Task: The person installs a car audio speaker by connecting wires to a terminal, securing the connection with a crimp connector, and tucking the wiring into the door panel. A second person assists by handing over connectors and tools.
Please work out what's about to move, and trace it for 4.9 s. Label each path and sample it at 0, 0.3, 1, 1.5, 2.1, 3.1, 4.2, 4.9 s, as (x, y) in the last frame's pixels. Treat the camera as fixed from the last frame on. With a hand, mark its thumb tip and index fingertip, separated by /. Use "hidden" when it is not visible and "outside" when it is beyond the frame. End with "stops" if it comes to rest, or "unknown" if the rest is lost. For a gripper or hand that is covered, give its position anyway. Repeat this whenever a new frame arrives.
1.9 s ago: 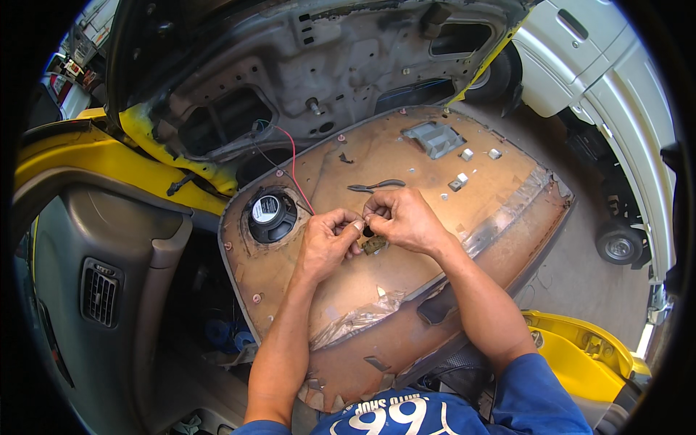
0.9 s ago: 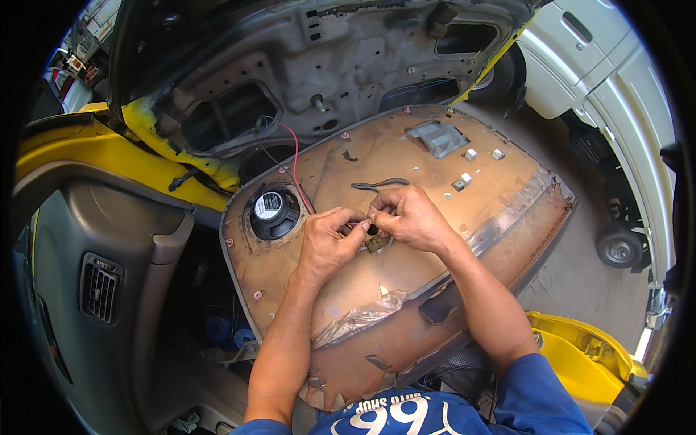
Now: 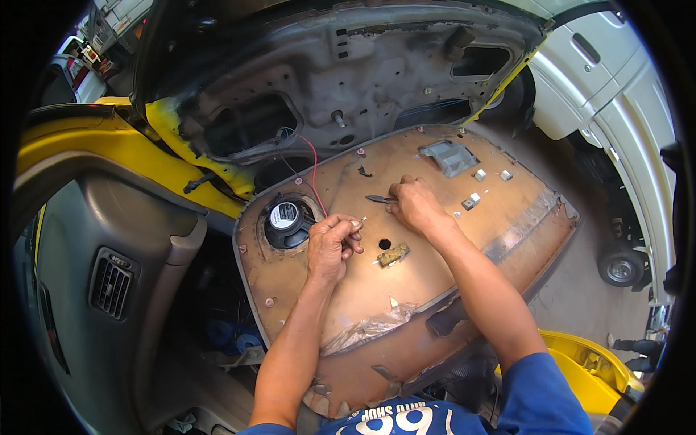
black-handled pliers: (389, 200) (395, 201) (369, 222) stops
left hand: (352, 222)/(356, 225) (339, 217)/(342, 218) (341, 214)/(344, 215) (340, 214)/(344, 214) (341, 214)/(345, 214) (333, 213)/(338, 213) (337, 214)/(342, 215) (341, 213)/(345, 214)
right hand: (392, 205)/(393, 194) (388, 210)/(392, 212) (384, 237)/(374, 217) (383, 238)/(377, 225) (384, 239)/(378, 227) (383, 236)/(370, 212) (370, 227)/(376, 222) (385, 228)/(376, 217)

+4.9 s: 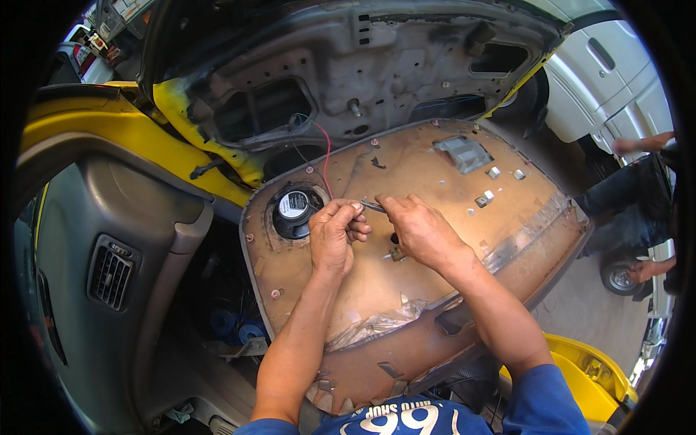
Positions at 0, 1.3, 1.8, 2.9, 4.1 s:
black-handled pliers: (383, 210) (388, 218) (391, 217) (394, 213) (400, 215)
left hand: (354, 205)/(357, 205) (365, 205)/(369, 206) (366, 205)/(369, 207) (366, 206)/(372, 207) (372, 209)/(378, 216)
right hand: (398, 222)/(390, 210) (388, 224)/(393, 223) (400, 232)/(399, 223) (407, 232)/(398, 215) (410, 227)/(398, 211)

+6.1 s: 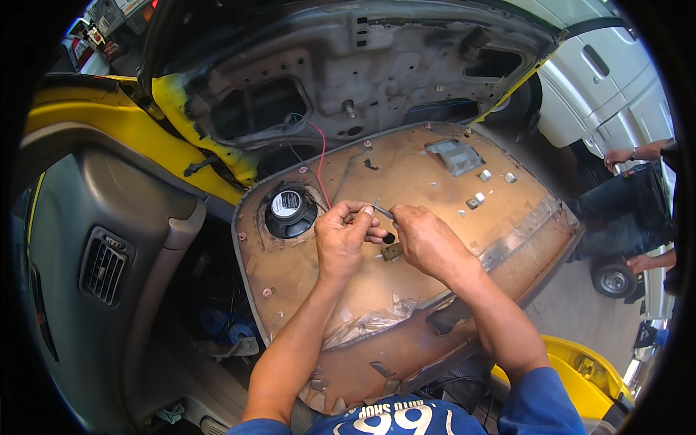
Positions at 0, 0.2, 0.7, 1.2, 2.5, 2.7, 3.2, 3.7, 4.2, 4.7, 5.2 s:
black-handled pliers: (393, 217) (391, 214) (390, 214) (388, 217) (389, 214) (389, 214) (391, 209) (391, 212) (392, 215) (391, 290) (398, 284)
left hand: (369, 206)/(372, 209) (368, 207)/(370, 209) (368, 203)/(368, 206) (367, 205)/(367, 208) (368, 203)/(366, 206) (369, 203)/(368, 207) (365, 201)/(369, 205) (369, 203)/(371, 207) (372, 206)/(374, 210) (360, 206)/(368, 200) (369, 223)/(371, 214)
right hand: (405, 231)/(404, 225) (404, 229)/(404, 224) (399, 223)/(399, 219) (398, 229)/(397, 221) (393, 221)/(400, 220) (395, 222)/(400, 219) (403, 230)/(401, 218) (403, 229)/(403, 219) (399, 223)/(403, 219) (396, 299)/(392, 282) (387, 215)/(385, 206)

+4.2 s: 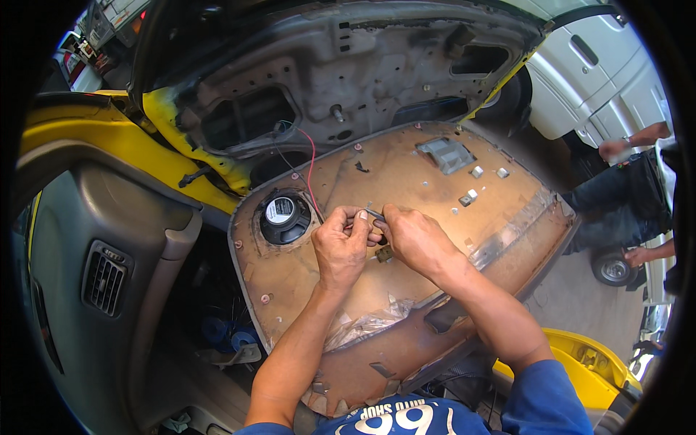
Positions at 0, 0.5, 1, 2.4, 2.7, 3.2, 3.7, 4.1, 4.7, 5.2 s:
black-handled pliers: (385, 220) (387, 294) (393, 288) stops
red and black speaker wires: (309, 188) (308, 187) (315, 185) (332, 186) (332, 185) (321, 186) (338, 184) (329, 191) (329, 180) (328, 178)
left hand: (363, 212)/(366, 216) (353, 212)/(360, 206) (362, 229)/(364, 220) (370, 219)/(375, 226) (371, 221)/(374, 227) (361, 225)/(367, 218) (373, 223)/(371, 222) (370, 224)/(369, 228) (358, 221)/(349, 220) (359, 217)/(352, 215)
right hand: (392, 228)/(395, 223) (392, 303)/(388, 286) (379, 221)/(377, 212) (372, 212)/(372, 221) (378, 206)/(376, 214) (394, 202)/(388, 194) (390, 205)/(391, 200) (389, 208)/(389, 204) (368, 214)/(367, 204) (360, 200)/(359, 185)

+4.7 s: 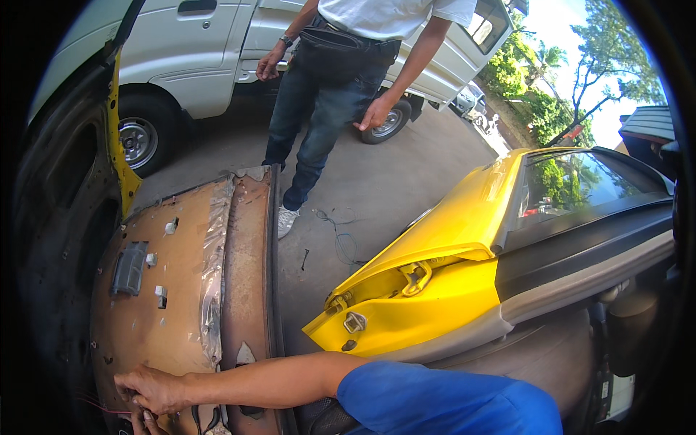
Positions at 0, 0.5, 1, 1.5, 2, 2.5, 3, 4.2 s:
left hand: (144, 408)/(144, 406) (142, 402)/(143, 398) (143, 400)/(146, 397) (139, 390)/(142, 387) (122, 401)/(123, 392) (128, 410)/(129, 405) (130, 415)/(131, 410) (133, 407)/(130, 401)
right hand: (140, 399)/(131, 394) (132, 383)/(121, 375) (136, 374)/(129, 367) (135, 383)/(135, 383) (137, 405)/(124, 398) (137, 410)/(136, 409) (144, 416)/(145, 415) (124, 395)/(120, 389)

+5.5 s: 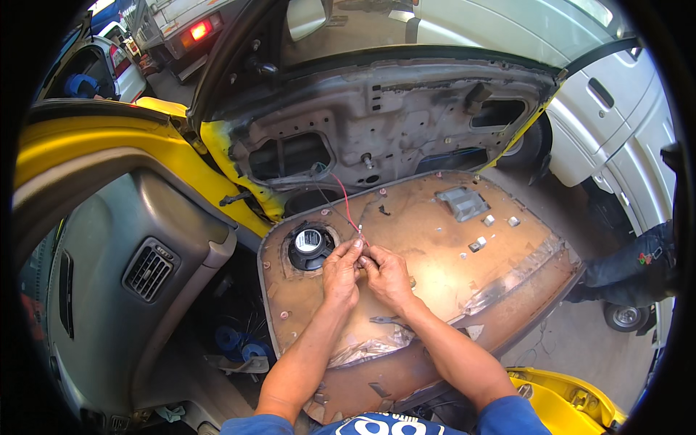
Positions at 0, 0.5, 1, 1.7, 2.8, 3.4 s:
left hand: (358, 241)/(361, 240) (350, 241)/(353, 240) (361, 240)/(363, 234) (357, 239)/(361, 237) (369, 247)/(373, 242) (373, 248)/(376, 244)
right hand: (365, 260)/(363, 256) (363, 267)/(364, 265) (368, 261)/(368, 258) (363, 262)/(370, 263) (381, 250)/(379, 241) (382, 253)/(385, 244)

